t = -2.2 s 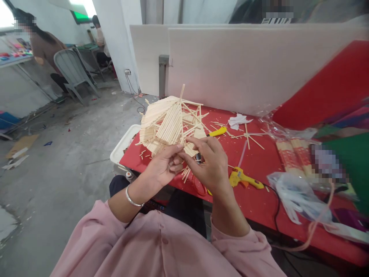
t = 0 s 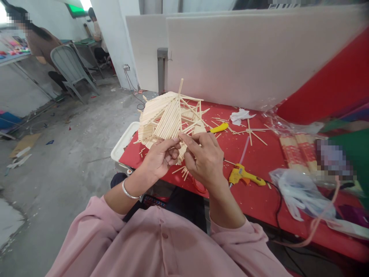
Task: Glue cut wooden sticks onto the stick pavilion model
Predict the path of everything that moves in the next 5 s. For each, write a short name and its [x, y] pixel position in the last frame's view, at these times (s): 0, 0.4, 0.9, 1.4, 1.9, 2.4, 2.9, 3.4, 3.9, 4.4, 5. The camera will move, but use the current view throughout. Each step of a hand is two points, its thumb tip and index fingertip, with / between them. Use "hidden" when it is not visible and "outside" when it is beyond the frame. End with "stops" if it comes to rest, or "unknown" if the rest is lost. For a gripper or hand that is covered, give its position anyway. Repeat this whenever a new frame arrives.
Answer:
short wooden stick: [179, 138] [177, 138] [179, 138] [180, 143] [190, 170] [222, 161] [221, 145] [218, 148] [213, 148] [214, 150] [217, 165]
left hand: [181, 137]/[177, 144] [175, 137]/[174, 141] [181, 139]/[177, 143] [183, 149]/[175, 152] [195, 179]/[189, 179] [226, 165]/[214, 168] [229, 143]/[217, 148] [227, 146]/[217, 153] [219, 145]/[211, 153] [221, 147]/[213, 154] [220, 165]/[211, 166]
right hand: [189, 147]/[178, 133] [190, 147]/[179, 134] [190, 147]/[178, 133] [191, 153]/[183, 137] [191, 172]/[188, 174] [240, 151]/[233, 151] [229, 122]/[226, 122] [228, 123]/[228, 123] [202, 126]/[201, 127] [199, 133]/[200, 131] [223, 160]/[221, 159]

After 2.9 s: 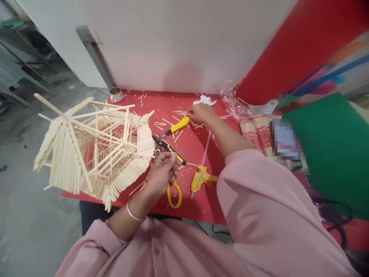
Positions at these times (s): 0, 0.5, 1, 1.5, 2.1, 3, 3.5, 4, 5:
short wooden stick: [174, 155] [172, 159] [167, 159] [168, 161] [165, 189] [139, 236] [143, 186] [150, 204] [143, 204]
short wooden stick: hidden hidden hidden hidden [171, 176] [144, 225] [158, 196] [155, 203] hidden
left hand: [179, 154]/[172, 157] [178, 158]/[173, 164] [171, 156]/[168, 163] [174, 159]/[170, 164] [165, 193]/[163, 187] [143, 257]/[148, 230] [147, 185]/[144, 183] [154, 208]/[153, 207] [145, 210]/[146, 207]
right hand: [191, 115]/[189, 114] [189, 116]/[191, 116] [164, 125]/[164, 125] [162, 133]/[163, 130] [167, 186]/[171, 178] [138, 240]/[145, 222] [161, 203]/[157, 195] [154, 204]/[150, 199] [161, 149]/[169, 149]

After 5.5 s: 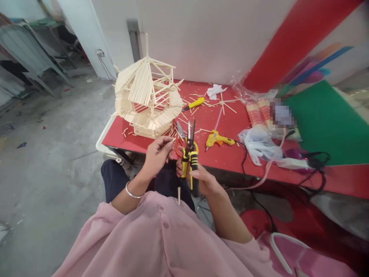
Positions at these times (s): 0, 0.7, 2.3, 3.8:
yellow and black cutting pliers: [190, 152] [213, 158] hidden [189, 118]
scissors with red and yellow handles: [182, 139] [182, 139] [182, 139] [186, 157]
short wooden stick: [173, 141] hidden [176, 132] [172, 139]
left hand: [177, 142]/[174, 141] [178, 184]/[179, 185] [180, 131]/[177, 136] [178, 141]/[174, 148]
right hand: [191, 171]/[177, 152] [232, 182]/[200, 155] unknown

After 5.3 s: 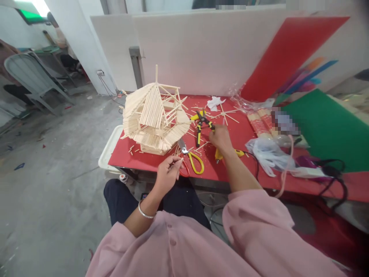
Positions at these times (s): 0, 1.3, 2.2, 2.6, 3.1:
yellow and black cutting pliers: hidden [201, 182] [209, 170] [221, 147] [219, 143]
short wooden stick: [180, 160] [188, 162] [204, 158] [215, 137] [205, 128]
left hand: [183, 159]/[182, 163] [187, 165]/[193, 169] [205, 159]/[210, 163] [215, 137]/[220, 141] [208, 135]/[209, 143]

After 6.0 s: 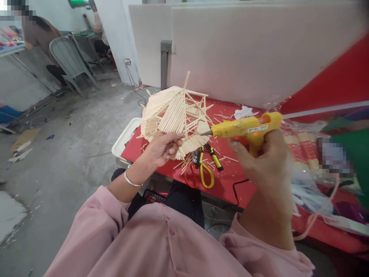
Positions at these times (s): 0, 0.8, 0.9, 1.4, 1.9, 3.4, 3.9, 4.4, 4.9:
yellow hot glue gun: [247, 128] [232, 120] [230, 119] [223, 118] [228, 116] [229, 117] [228, 117] [229, 118] [227, 121]
right hand: [228, 140]/[247, 139] [215, 132]/[237, 130] [214, 131]/[235, 129] [217, 128]/[235, 121] [219, 127]/[238, 121] [220, 126]/[236, 128] [220, 127]/[235, 123] [219, 128]/[235, 122] [219, 131]/[234, 126]

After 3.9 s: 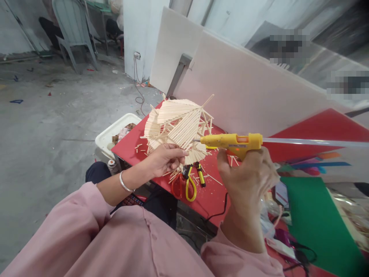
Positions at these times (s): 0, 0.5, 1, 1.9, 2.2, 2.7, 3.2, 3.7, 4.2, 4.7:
right hand: [223, 149]/[236, 150] [221, 151]/[235, 149] [221, 153]/[234, 153] [223, 152]/[236, 149] [225, 151]/[236, 153] [224, 149]/[236, 149] [226, 151]/[236, 150] [226, 153]/[234, 151] [224, 153]/[232, 155] [223, 153]/[234, 161]

